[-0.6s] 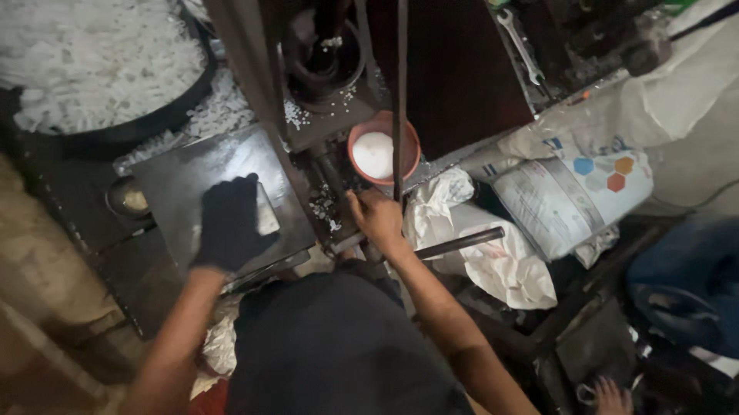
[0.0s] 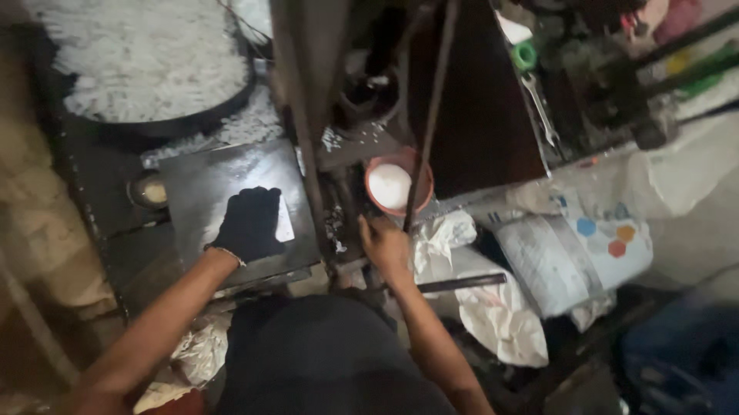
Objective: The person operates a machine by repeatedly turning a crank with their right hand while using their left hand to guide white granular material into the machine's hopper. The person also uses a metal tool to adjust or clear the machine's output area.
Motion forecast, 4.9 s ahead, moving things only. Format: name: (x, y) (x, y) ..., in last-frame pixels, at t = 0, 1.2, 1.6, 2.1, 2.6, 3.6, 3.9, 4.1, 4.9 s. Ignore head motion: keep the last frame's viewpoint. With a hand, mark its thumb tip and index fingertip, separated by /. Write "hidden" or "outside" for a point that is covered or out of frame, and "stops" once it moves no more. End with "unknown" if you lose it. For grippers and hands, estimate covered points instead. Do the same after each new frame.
metal mold block: (283, 219) (246, 233) (242, 231) (245, 234) (236, 235) stops
left hand: (284, 243)/(275, 199) (244, 262)/(237, 202) (224, 210)/(221, 201) (223, 210)/(219, 204) (198, 244)/(192, 229) (230, 251)/(215, 238) (250, 261)/(239, 255) (296, 248)/(290, 235) (296, 219)/(283, 208)
right hand: (361, 218)/(368, 223) (349, 239)/(350, 236) (251, 239)/(252, 238) (270, 246)/(269, 252) (277, 214)/(274, 218) (227, 221)/(221, 216) (251, 248)/(239, 235) (323, 241)/(326, 239) (343, 248)/(344, 240)

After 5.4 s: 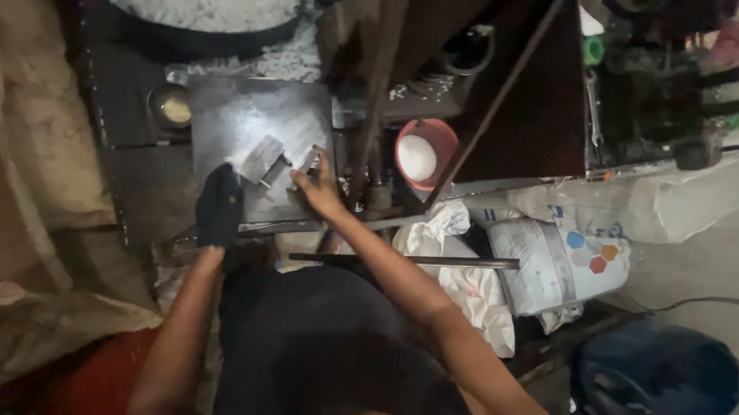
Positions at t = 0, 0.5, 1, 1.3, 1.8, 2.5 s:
metal mold block: (264, 161) (286, 158) (332, 109) (346, 91) hidden hidden
metal crank handle bar: (409, 261) (409, 261) (409, 261) (409, 261) (409, 261) (388, 253)
left hand: (240, 183)/(232, 168) (290, 182)/(267, 147) (330, 133)/(317, 100) (352, 109)/(332, 86) (363, 105)/(359, 89) (280, 178)/(286, 176)
right hand: (291, 172)/(314, 143) (307, 184)/(306, 170) (400, 176)/(404, 173) (402, 172)/(405, 170) (398, 175)/(401, 173) (426, 258)/(434, 243)

